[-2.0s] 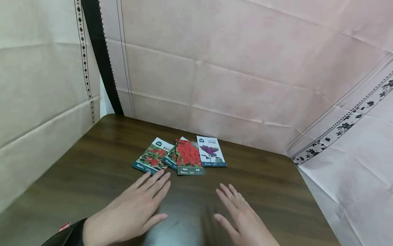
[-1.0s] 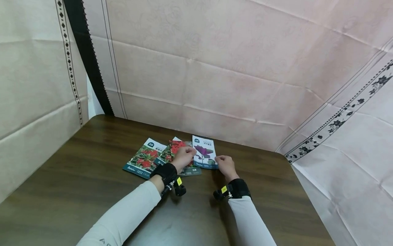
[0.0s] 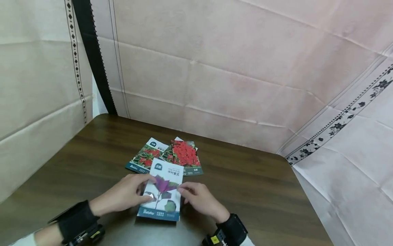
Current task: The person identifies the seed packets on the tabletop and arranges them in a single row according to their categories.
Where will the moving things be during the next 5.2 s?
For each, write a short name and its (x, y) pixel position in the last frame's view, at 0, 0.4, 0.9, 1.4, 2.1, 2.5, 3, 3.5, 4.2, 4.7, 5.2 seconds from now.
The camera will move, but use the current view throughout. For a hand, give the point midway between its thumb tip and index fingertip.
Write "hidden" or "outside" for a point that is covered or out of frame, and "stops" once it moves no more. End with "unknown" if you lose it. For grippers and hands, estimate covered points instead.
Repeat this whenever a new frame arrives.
white seed packet with purple flower: (163, 190) (135, 196) (131, 201) (128, 202) stops
red salvia seed packet: (186, 157) (186, 157) (186, 157) (186, 157) (186, 158) (190, 160) (177, 183) (163, 206) (162, 207) (159, 207) (159, 207)
left hand: (154, 190) (129, 198) (126, 205) (159, 170) (177, 158) (180, 159) (166, 175) (155, 200) (157, 201) (165, 162) (171, 150)
right hand: (177, 190) (148, 199) (145, 202) (186, 162) (194, 155) (196, 158) (196, 173) (178, 194) (176, 196) (187, 163) (186, 161)

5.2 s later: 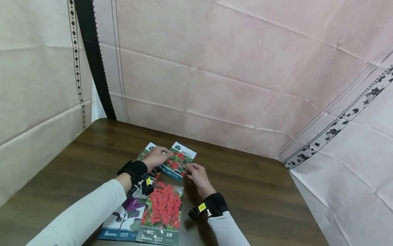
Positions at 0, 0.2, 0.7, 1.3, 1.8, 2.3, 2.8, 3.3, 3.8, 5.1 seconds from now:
red balsam seed packet with white header: (177, 161) (178, 162) (184, 163) (189, 218) (192, 218) (190, 218) (187, 219) stops
red balsam seed packet with white header: (147, 157) (147, 157) (147, 157) (147, 157) (147, 157) (147, 157) (147, 157) (146, 160) (153, 149) (220, 224)
left hand: (171, 154) (171, 154) (176, 155) (178, 209) (181, 213) (181, 210) (153, 163) (137, 153) (146, 143) (210, 221)
right hand: (186, 166) (186, 166) (194, 166) (201, 206) (203, 210) (202, 204) (174, 172) (152, 171) (162, 157) (230, 215)

